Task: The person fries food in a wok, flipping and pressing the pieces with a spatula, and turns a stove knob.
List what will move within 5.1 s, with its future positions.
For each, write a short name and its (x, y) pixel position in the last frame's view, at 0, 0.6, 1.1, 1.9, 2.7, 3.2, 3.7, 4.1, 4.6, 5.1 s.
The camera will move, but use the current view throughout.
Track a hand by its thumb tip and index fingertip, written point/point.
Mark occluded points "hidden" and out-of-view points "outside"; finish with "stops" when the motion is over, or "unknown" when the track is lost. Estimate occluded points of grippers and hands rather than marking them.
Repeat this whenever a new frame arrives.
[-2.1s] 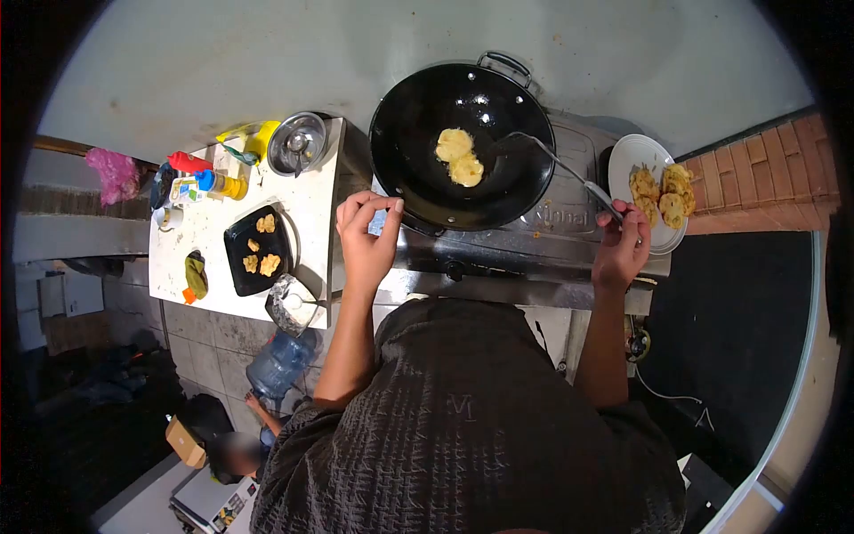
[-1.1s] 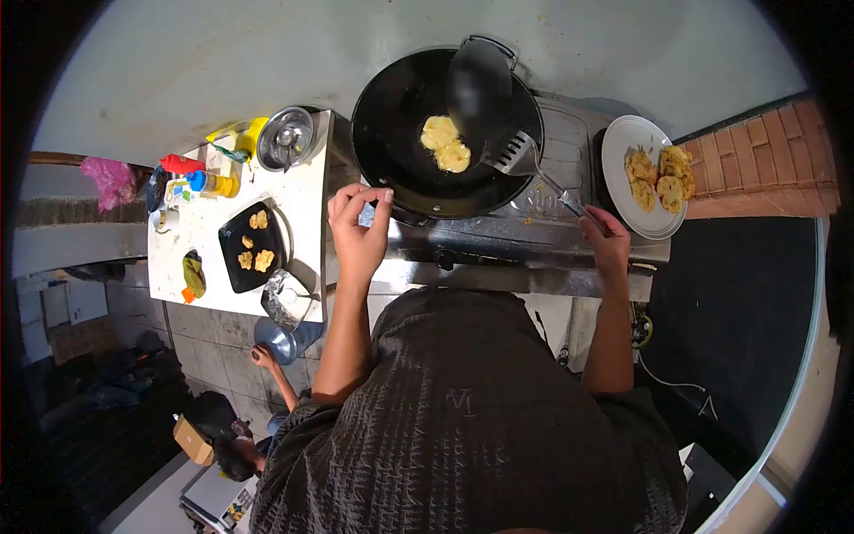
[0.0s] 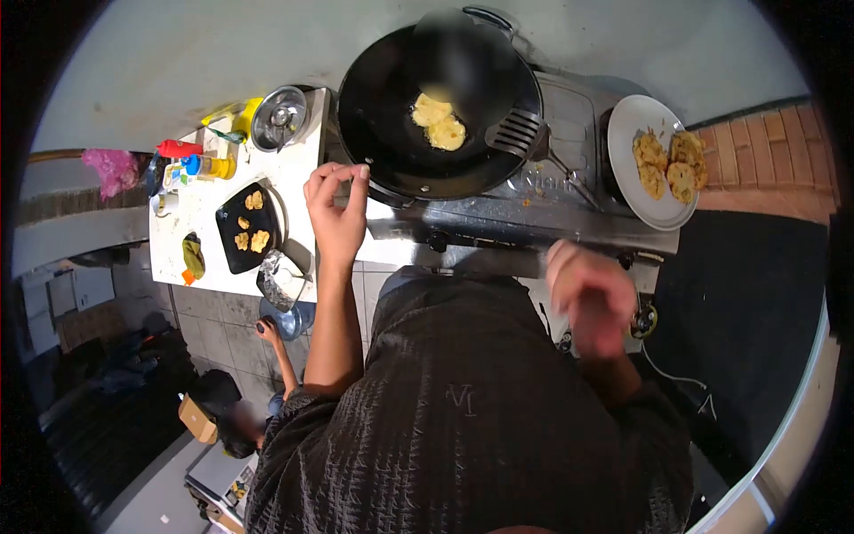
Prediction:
slotted metal spatula: (547, 152) (547, 152) (547, 152) (548, 153) (518, 105) (491, 83) (467, 77) (442, 71) (494, 71) (492, 86)
yellow fritter: (431, 109) (431, 109) (431, 109) (431, 109) (431, 109) (431, 109) (412, 115) stops
left hand: (365, 174)/(360, 172) (345, 192)/(340, 189) (347, 205)/(342, 200) (377, 196)/(371, 194) (344, 182)/(340, 179) (350, 190)/(344, 187) stops
right hand: (611, 354)/(567, 298) outside outside (576, 203)/(592, 185) (569, 128)/(583, 118) (499, 43)/(521, 52) (478, 28)/(498, 38) (445, 20)/(466, 28) (499, 37)/(515, 36) (519, 54)/(530, 65)

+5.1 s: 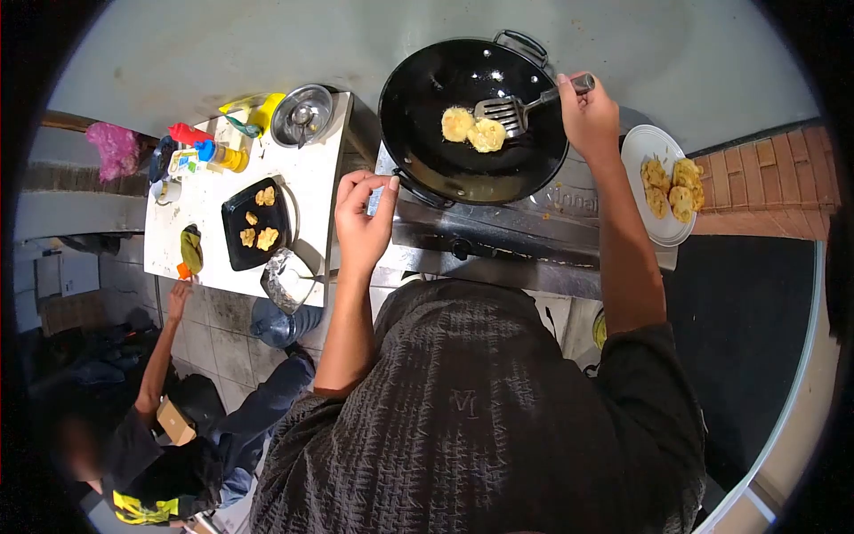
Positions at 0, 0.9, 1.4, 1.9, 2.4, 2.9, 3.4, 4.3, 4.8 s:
slotted metal spatula: (531, 104) (526, 140) (520, 128) (536, 126) (506, 142) (529, 151) (511, 142) (509, 137) (504, 131)
yellow fritter: (456, 124) (456, 124) (456, 124) (456, 124) (456, 124) (456, 124) (456, 124) (450, 144) (444, 136)
yellow fritter: (486, 135) (482, 151) (482, 151) (482, 151) (471, 131) (467, 123) (481, 125) (477, 116) (477, 116)
left hand: (395, 184)/(389, 182) (384, 181)/(381, 180) (386, 184)/(384, 184) (389, 174)/(385, 173) (390, 171)/(386, 169) (386, 173)/(383, 169) (380, 165)/(377, 162) stops
right hand: (562, 78)/(569, 89) (540, 168)/(550, 152) (537, 144)/(545, 132) (559, 149)/(565, 133) (524, 163)/(532, 151) (530, 185)/(536, 174) (530, 153)/(535, 147) (544, 125)/(548, 128) (544, 132)/(550, 132)

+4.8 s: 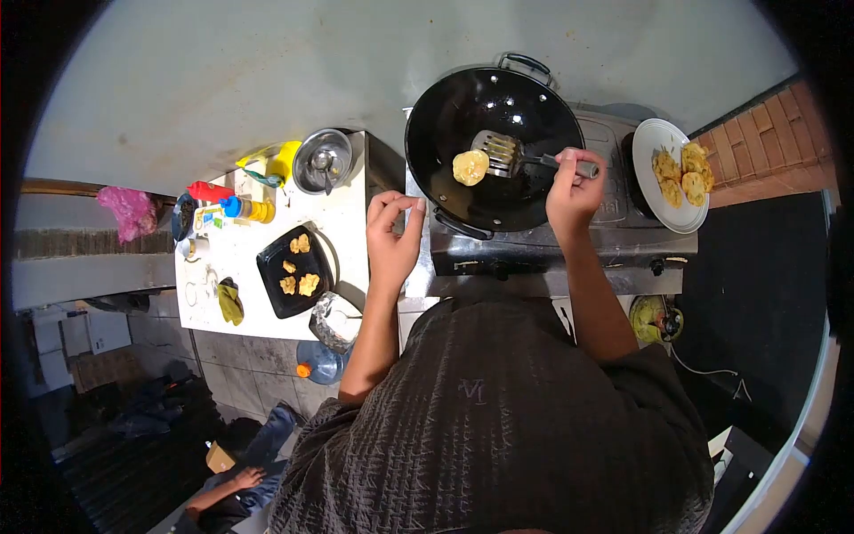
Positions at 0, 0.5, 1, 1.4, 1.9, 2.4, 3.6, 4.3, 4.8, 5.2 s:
slotted metal spatula: (528, 159) (512, 166) (528, 153) (543, 151) (556, 162) (549, 214) hidden (577, 178) (553, 138) (545, 137)
right hand: (565, 154)/(570, 153) (537, 174)/(546, 171) (547, 162)/(552, 159) (560, 165)/(565, 161) (581, 174)/(586, 168) (579, 186)/(581, 182) (596, 198)/(594, 198) (612, 145)/(612, 147) (561, 123)/(566, 118) (554, 129)/(556, 125)

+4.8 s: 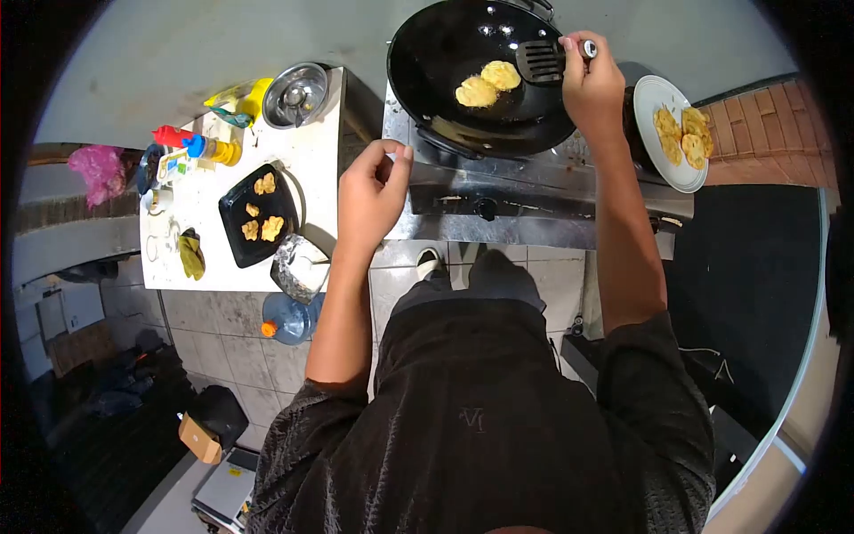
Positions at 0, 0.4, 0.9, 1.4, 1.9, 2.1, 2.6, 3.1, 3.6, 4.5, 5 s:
slotted metal spatula: (558, 56) (549, 57) (557, 47) (544, 55) (545, 56) (547, 49) (549, 58) (542, 55) (536, 62) (530, 58) (544, 49)
left hand: (403, 154)/(400, 160) (412, 148)/(409, 154) (418, 135)/(415, 146) (420, 133)/(416, 140) (425, 137)/(420, 145) (424, 139)/(420, 147) (425, 139)/(421, 145) (430, 126)/(426, 138) (426, 131)/(424, 138) stops
right hand: (569, 41)/(573, 38) (559, 49)/(561, 46) (575, 45)/(575, 42) (567, 48)/(566, 46) (567, 48)/(567, 46) (575, 45)/(574, 41) (573, 50)/(572, 48) (564, 54)/(562, 51) (560, 63)/(561, 59) (553, 60)/(553, 57) (574, 55)/(571, 50)

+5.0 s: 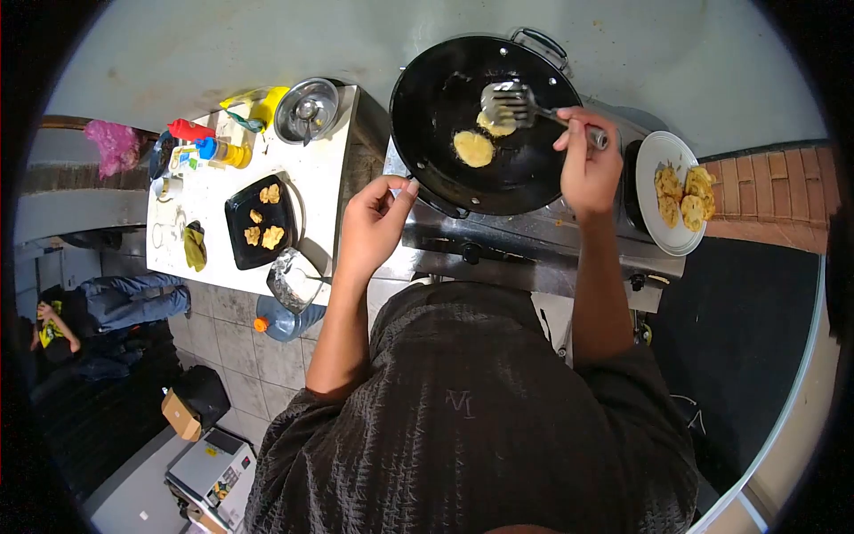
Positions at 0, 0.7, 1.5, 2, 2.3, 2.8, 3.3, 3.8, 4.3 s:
slotted metal spatula: (543, 113) (537, 107) (527, 115) (535, 112) (529, 125) (538, 119) (528, 102) (543, 107) (526, 130)
right hand: (573, 123)/(570, 117) (559, 110)/(557, 105) (551, 117)/(549, 114) (563, 124)/(561, 117) (554, 135)/(555, 129) (563, 130)/(562, 123) (553, 108)/(550, 103) (569, 115)/(564, 111) (554, 141)/(554, 136)

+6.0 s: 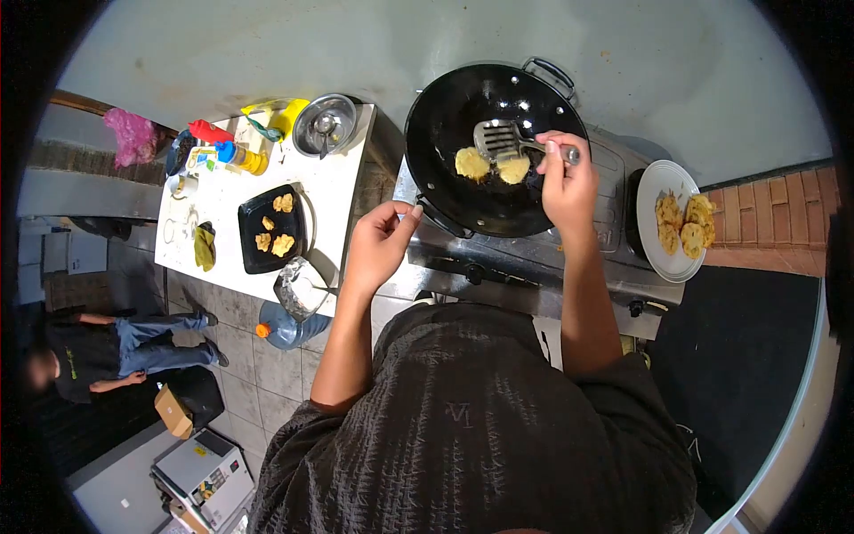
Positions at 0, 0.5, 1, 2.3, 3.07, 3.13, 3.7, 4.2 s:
slotted metal spatula: (527, 144) (527, 147) (551, 143) (553, 157) (521, 142) (531, 141) (548, 142) (522, 153)
yellow fritter: (471, 163) (487, 159) (488, 173) (492, 150) (473, 165) (479, 170) stops
yellow fritter: (512, 168) (520, 156) (505, 150) (508, 176) (509, 167) (509, 167) (509, 167) (506, 160)
right hand: (550, 145)/(548, 140) (544, 155)/(545, 149) (573, 145)/(571, 140) (575, 157)/(573, 153) (542, 140)/(542, 135) (550, 141)/(549, 136) (567, 143)/(566, 139) (544, 157)/(544, 151)

